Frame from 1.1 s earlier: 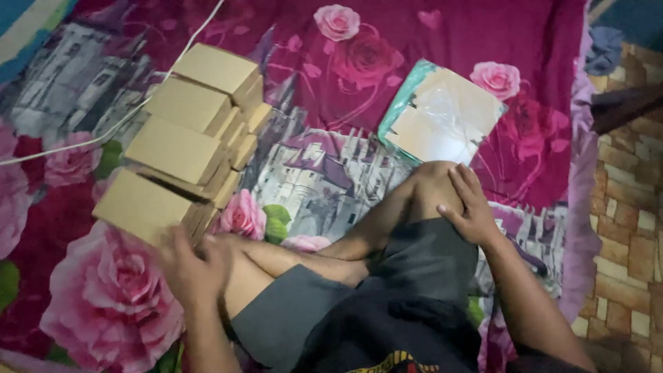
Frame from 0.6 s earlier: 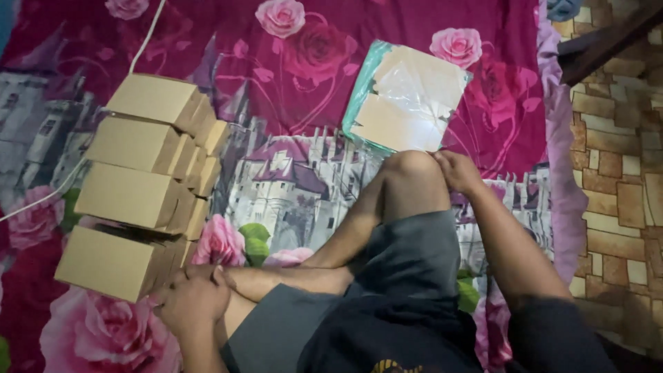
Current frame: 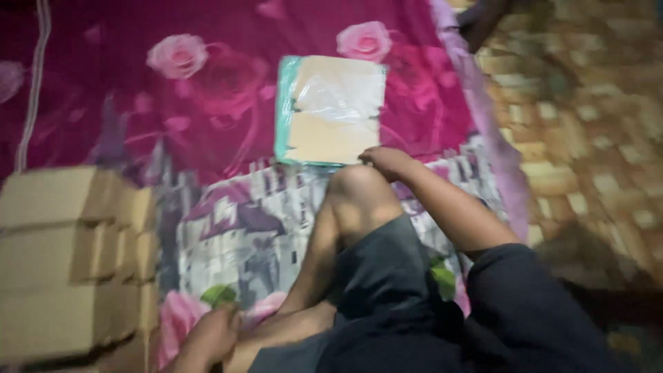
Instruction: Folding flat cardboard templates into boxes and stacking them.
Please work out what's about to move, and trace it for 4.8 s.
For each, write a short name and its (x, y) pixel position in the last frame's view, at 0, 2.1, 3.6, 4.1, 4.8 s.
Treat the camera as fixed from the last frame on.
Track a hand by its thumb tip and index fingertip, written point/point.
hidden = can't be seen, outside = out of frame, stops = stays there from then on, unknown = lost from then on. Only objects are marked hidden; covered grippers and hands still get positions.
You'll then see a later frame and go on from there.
black remote control: hidden hidden (306, 145) (314, 137) (317, 138)
left hand: (236, 320)/(236, 311) (271, 270)/(271, 253) (183, 371)/(170, 362) stops
right hand: (373, 174)/(360, 157) outside (307, 135)/(296, 116) (317, 129)/(308, 108) (323, 130)/(307, 112)

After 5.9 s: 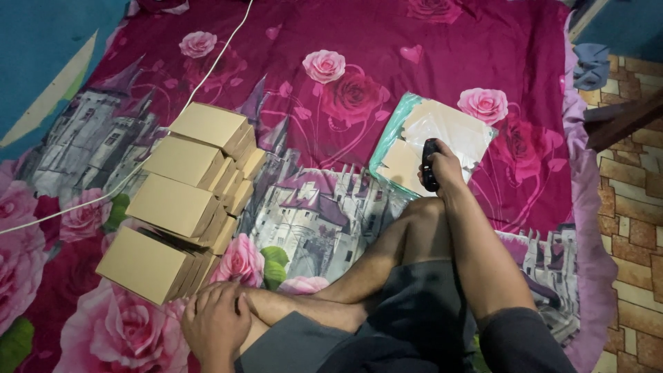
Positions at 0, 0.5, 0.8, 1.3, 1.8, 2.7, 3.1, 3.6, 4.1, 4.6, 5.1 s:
black remote control: (430, 165) (422, 161) (441, 156) (534, 276) (542, 280) (542, 280) (542, 280) (542, 280) (542, 280) (542, 280) hidden
flat brown cardboard box template: (437, 133) (437, 133) (437, 133) (437, 133) (437, 133) (438, 147) (433, 149) (412, 163) (312, 189) (314, 207) (328, 210)
left hand: (240, 299)/(232, 287) (241, 298)/(232, 287) (242, 298)/(234, 288) (237, 294)/(231, 282) (234, 297)/(230, 282) (238, 298)/(230, 286) (240, 301)/(232, 288) (279, 250)/(268, 228) (278, 223)/(254, 211) (289, 241)/(293, 227) (316, 258)/(314, 255)
right hand: (434, 159)/(436, 138) (421, 168)/(427, 135) (438, 160)/(447, 130) (527, 275)/(555, 267) (432, 242)/(444, 197) (428, 204)/(428, 180) (436, 195)/(437, 190) (429, 163)/(424, 155) (360, 161)/(357, 155) (340, 210)/(340, 199) (511, 247)/(547, 231)

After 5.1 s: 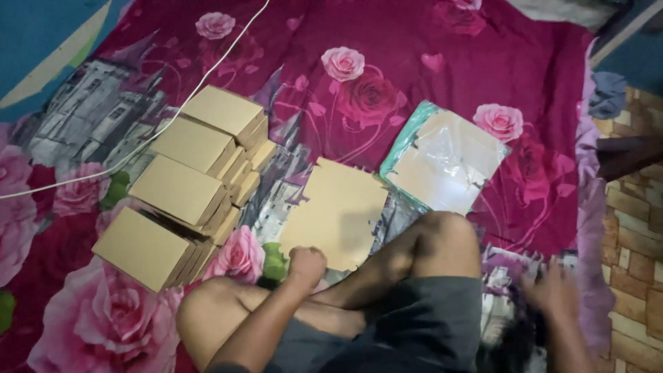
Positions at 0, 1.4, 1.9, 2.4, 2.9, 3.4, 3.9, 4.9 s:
black remote control: hidden (520, 294) (519, 289) (513, 292) (515, 292) (513, 282) (504, 286) (502, 291)
left hand: (315, 260)/(313, 256) (328, 268)/(327, 260) (327, 267)/(328, 259) (330, 265)/(329, 257) (330, 264)/(328, 257) (328, 266)/(327, 260) (328, 266)/(328, 260) (324, 259)/(323, 252)
right hand: (513, 272)/(551, 261) (509, 309)/(523, 302) (512, 309)/(529, 290) (506, 311)/(522, 297) (505, 310)/(522, 295) (510, 294)/(522, 285) (504, 293)/(506, 291) (510, 273)/(528, 269)

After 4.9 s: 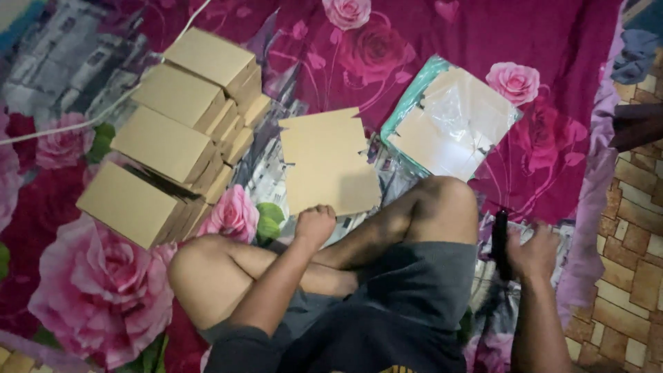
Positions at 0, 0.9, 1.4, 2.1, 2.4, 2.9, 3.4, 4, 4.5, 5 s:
flat brown cardboard box template: (327, 164) (318, 149) (314, 152) (317, 151) (317, 153) (313, 150) (312, 149) (313, 147) stops
left hand: (325, 213)/(325, 206) (317, 208)/(317, 195) (309, 214)/(311, 198) (313, 210)/(308, 203) (310, 208)/(308, 204) (303, 187)/(305, 198) (298, 189)/(295, 193) (317, 205)/(320, 193) (319, 209)/(315, 188) (315, 208)/(307, 188)
right hand: (511, 228)/(530, 223) (341, 200)/(338, 182) (343, 206)/(339, 189) (344, 199)/(348, 197) (343, 200)/(348, 197) (338, 193)/(339, 185) (347, 180)/(347, 175) (329, 200)/(326, 192) (333, 201)/(328, 178) (346, 195)/(346, 171)

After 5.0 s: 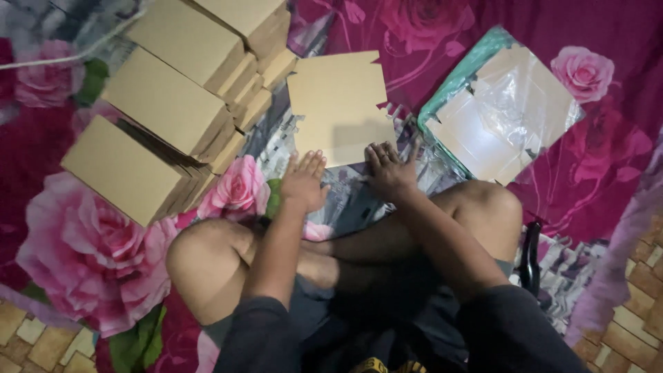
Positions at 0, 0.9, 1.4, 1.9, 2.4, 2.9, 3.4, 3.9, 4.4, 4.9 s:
black remote control: (530, 259) (530, 259) (527, 255) (524, 253) (526, 255) (508, 247) stops
left hand: (330, 184)/(323, 158) (327, 181)/(325, 161) (327, 171)/(324, 164) stops
right hand: (366, 174)/(370, 145) (377, 168)/(374, 150) (499, 177)/(500, 156) (517, 274)/(543, 271) (537, 250)/(548, 231) (507, 262)/(530, 229) (505, 261)/(522, 231) stops

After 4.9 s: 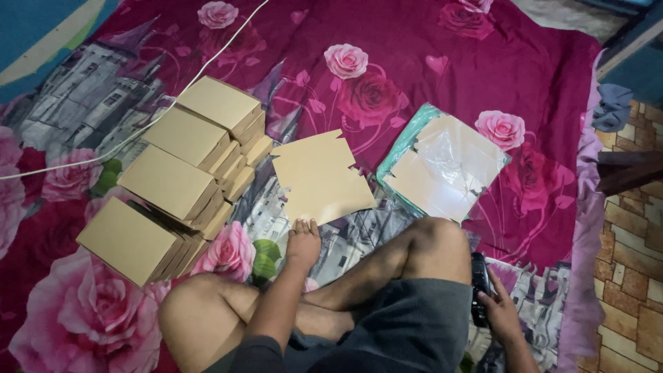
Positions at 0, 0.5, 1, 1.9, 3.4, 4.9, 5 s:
flat brown cardboard box template: (322, 178) (322, 178) (317, 181) (320, 183) (320, 183) (312, 207) (310, 209)
left hand: (314, 237)/(310, 219) (315, 234)/(310, 220) (316, 226)/(313, 220) (317, 228)/(314, 220) (318, 228)/(314, 220) (288, 242)/(286, 242) (292, 243)/(287, 242)

